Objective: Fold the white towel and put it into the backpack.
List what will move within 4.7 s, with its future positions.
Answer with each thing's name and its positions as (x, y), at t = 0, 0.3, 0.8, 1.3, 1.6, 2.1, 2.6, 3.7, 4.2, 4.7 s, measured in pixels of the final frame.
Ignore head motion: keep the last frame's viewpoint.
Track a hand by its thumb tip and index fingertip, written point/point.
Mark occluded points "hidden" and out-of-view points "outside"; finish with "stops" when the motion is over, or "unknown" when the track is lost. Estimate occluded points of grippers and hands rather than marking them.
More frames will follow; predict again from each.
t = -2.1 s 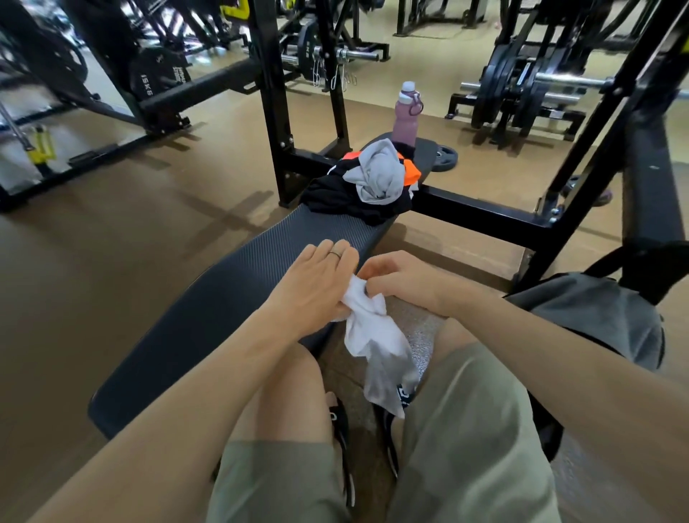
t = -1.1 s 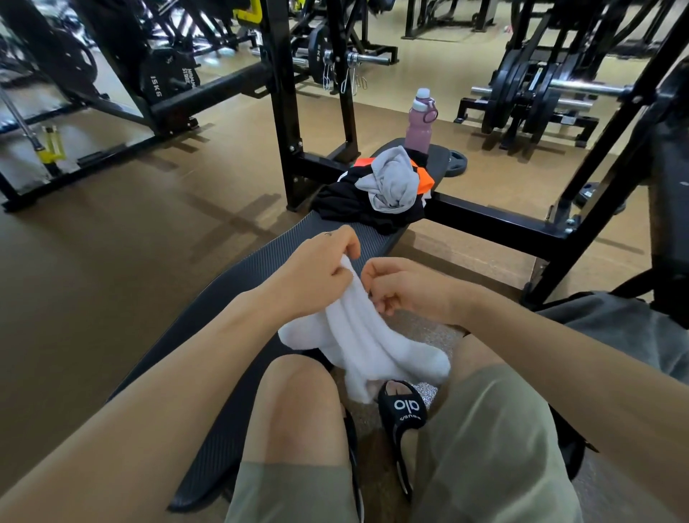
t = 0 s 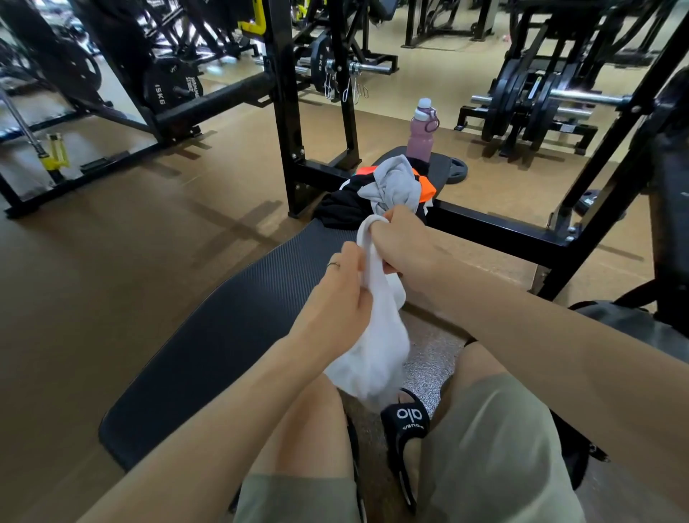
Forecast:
white towel: (379, 329) (365, 329) (373, 301) (369, 284) (338, 297) (345, 294) (341, 287) (336, 298) (357, 279) (369, 283)
left hand: (362, 284)/(361, 275) (383, 271)/(362, 266) (356, 244)/(356, 255) (304, 277)/(301, 270) (278, 264)/(288, 262) (271, 261)/(273, 260) (300, 234)/(292, 233) (328, 248)/(324, 240) (300, 288)/(298, 286) (258, 304)/(259, 300)
right hand: (381, 233)/(376, 233) (382, 234)/(366, 232) (373, 208)/(365, 201) (445, 208)/(437, 196) (418, 247)/(418, 237) (445, 227)/(437, 225) (423, 230)/(428, 208) (352, 221)/(342, 226) (383, 190)/(369, 192) (425, 192)/(414, 193)

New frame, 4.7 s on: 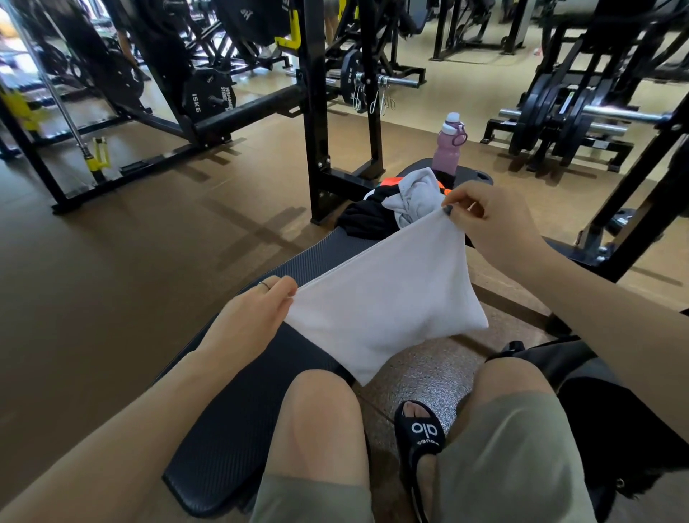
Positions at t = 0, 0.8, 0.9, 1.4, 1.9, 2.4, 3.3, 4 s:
white towel: (393, 293) (350, 295) (348, 306) (269, 272) (285, 308) (296, 326) (296, 333) (295, 342)
left hand: (284, 307)/(285, 304) (237, 291)/(239, 295) (235, 295)/(242, 294) (152, 220)/(162, 223) (252, 385)/(252, 382) (285, 410)/(283, 414) (235, 338)/(228, 322) (239, 352)/(220, 333)
right hand: (454, 207)/(442, 208) (457, 220)/(439, 221) (452, 226)/(436, 227) (349, 182)/(337, 185) (375, 302)/(367, 301) (414, 330)/(393, 320) (276, 433)/(269, 390) (295, 283)/(298, 263)

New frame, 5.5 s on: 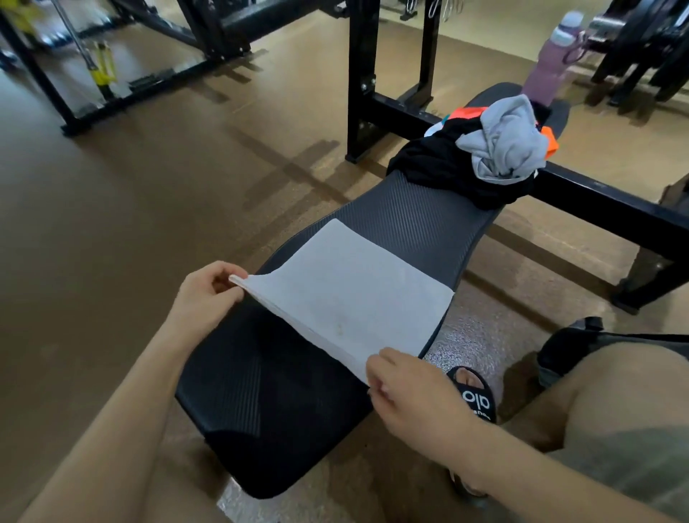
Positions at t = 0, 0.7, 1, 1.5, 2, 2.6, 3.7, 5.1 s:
white towel: (353, 297) (371, 286) (376, 285) (379, 284) (379, 283) (378, 288) (368, 281) (363, 278)
left hand: (243, 293)/(251, 282) (328, 214)/(325, 225) (328, 216)/(328, 225) (327, 213)/(327, 220) (328, 211)/(323, 218) (330, 217)/(324, 219) (398, 354)/(392, 350) (350, 307)/(353, 315)
right hand: (373, 387)/(379, 390) (436, 290)/(437, 291) (442, 279)/(441, 286) (445, 280)/(444, 289) (444, 280)/(444, 289) (442, 285)/(449, 287) (456, 351)/(419, 318) (410, 283)/(425, 293)

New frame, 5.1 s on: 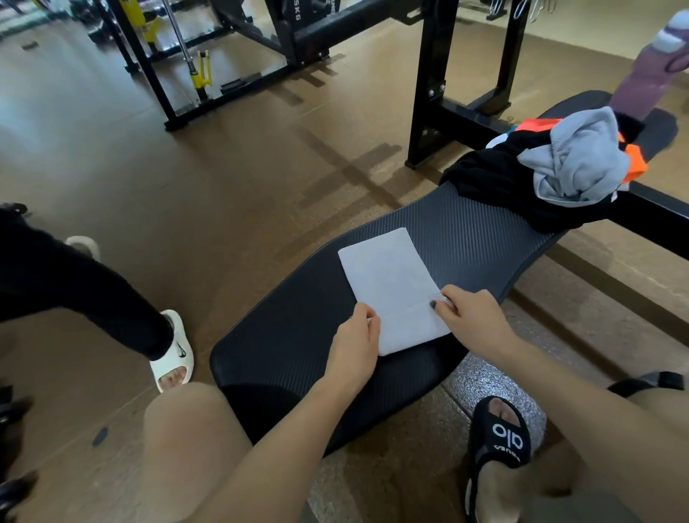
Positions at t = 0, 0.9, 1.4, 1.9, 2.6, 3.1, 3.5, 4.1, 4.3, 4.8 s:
white towel: (392, 289) (390, 284) (387, 283) (394, 287) (391, 292) (391, 287) (389, 286) (391, 296) (400, 313) (478, 338)
left hand: (373, 315)/(376, 324) (397, 332)/(390, 313) (380, 348)/(378, 323) (370, 309)/(369, 304) (363, 312)/(356, 302) (373, 320)/(377, 301) (375, 315)/(369, 308) (371, 293)/(361, 289) (384, 314)/(370, 311) (457, 334)/(448, 322)
right hand: (440, 301)/(455, 314) (438, 297)/(444, 294) (439, 342)/(424, 318) (437, 296)/(437, 292) (427, 287)/(433, 290) (425, 302)/(422, 296) (423, 303)/(415, 289) (414, 279)/(409, 271) (424, 294)/(417, 283) (501, 350)/(475, 284)

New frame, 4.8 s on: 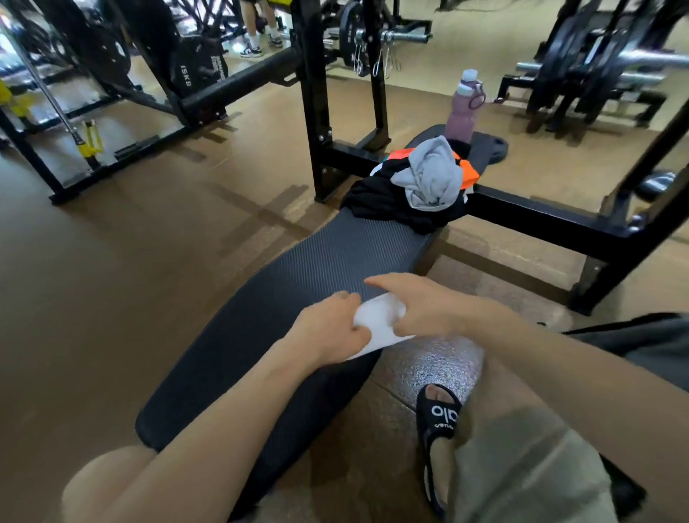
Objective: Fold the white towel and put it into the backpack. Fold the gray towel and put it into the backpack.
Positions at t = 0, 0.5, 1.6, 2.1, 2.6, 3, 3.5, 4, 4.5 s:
white towel: (379, 322) (558, 360) (563, 375) hidden hidden hidden hidden hidden hidden
gray towel: (431, 175) (431, 175) (431, 175) (431, 175) (431, 175) (431, 175) (424, 176) (356, 286) (292, 337)
gray and black backpack: (635, 350) (635, 350) outside outside outside outside stops
left hand: (362, 324)/(353, 317) (526, 343)/(542, 327) (598, 377)/(627, 343) (594, 356)/(616, 339) (584, 348)/(623, 334) (437, 254)/(441, 233) (381, 250)/(378, 224) (339, 259)/(327, 250) (254, 270)/(258, 271)
right hand: (396, 327)/(369, 281) (557, 377)/(539, 338) (572, 386)/(586, 361) (558, 416)/(568, 425) (550, 426)/(542, 416) (456, 264)/(460, 244) (436, 195)/(438, 196) (330, 249)/(328, 243) (308, 331)/(313, 331)

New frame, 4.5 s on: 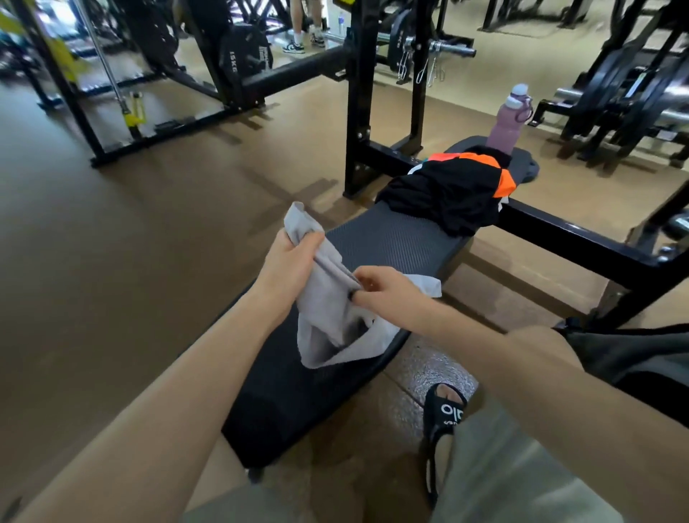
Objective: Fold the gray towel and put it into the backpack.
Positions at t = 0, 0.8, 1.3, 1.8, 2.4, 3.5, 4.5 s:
gray towel: (336, 304) (354, 317) (332, 255) (319, 263) (341, 276) (347, 329) (341, 334)
left hand: (318, 232)/(319, 236) (306, 269)/(301, 269) (265, 184)/(269, 195) (227, 189)/(231, 200) (240, 213)/(231, 231) (347, 274)/(357, 260) (331, 281)/(338, 252)
right hand: (356, 298)/(360, 299) (366, 275)/(369, 270) (363, 223)/(371, 223) (424, 232)/(423, 230) (434, 227)/(450, 237) (371, 286)/(392, 280) (338, 289)/(335, 296)

